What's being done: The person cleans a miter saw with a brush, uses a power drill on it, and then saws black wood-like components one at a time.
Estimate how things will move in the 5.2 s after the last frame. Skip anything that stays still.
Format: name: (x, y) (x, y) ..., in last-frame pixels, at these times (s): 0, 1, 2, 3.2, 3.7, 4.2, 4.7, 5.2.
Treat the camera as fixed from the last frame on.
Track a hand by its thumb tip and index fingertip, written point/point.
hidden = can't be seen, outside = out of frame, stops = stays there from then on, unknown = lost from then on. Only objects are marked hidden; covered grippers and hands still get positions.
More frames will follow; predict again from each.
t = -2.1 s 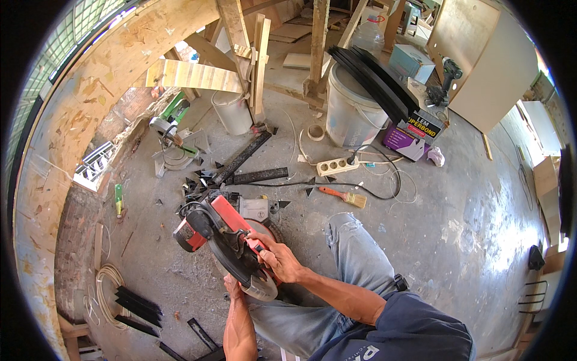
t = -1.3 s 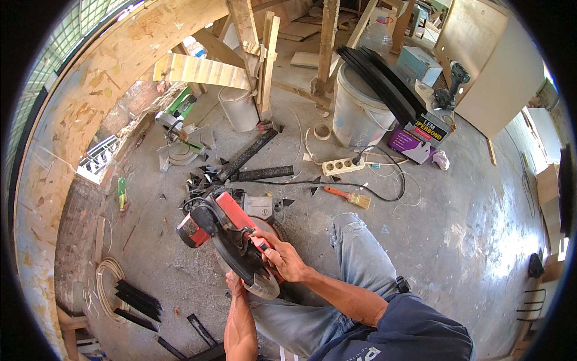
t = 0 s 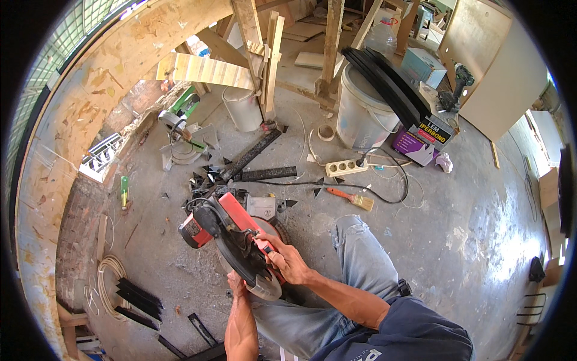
right hand: (272, 255)/(262, 236) (272, 254)/(261, 235) (269, 254)/(258, 234) (250, 243)/(265, 247) (252, 240)/(258, 250) (256, 238)/(260, 250) (258, 238)/(263, 248) (266, 234)/(267, 246)

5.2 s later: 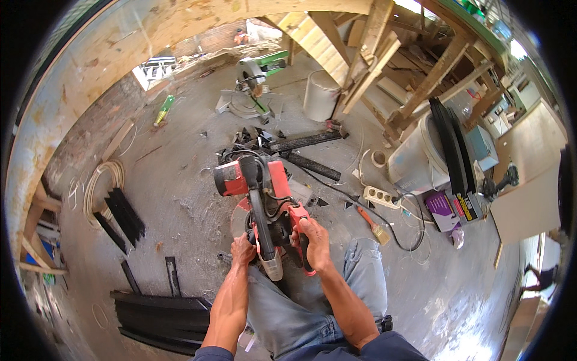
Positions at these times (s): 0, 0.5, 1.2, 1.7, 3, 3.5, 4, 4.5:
right hand: (305, 218)/(296, 229) (311, 219)/(301, 228) (312, 224)/(302, 231) (308, 225)/(299, 233) (298, 227)/(292, 237) (296, 229)/(291, 239) (296, 231)/(292, 240) (296, 234)/(291, 241)

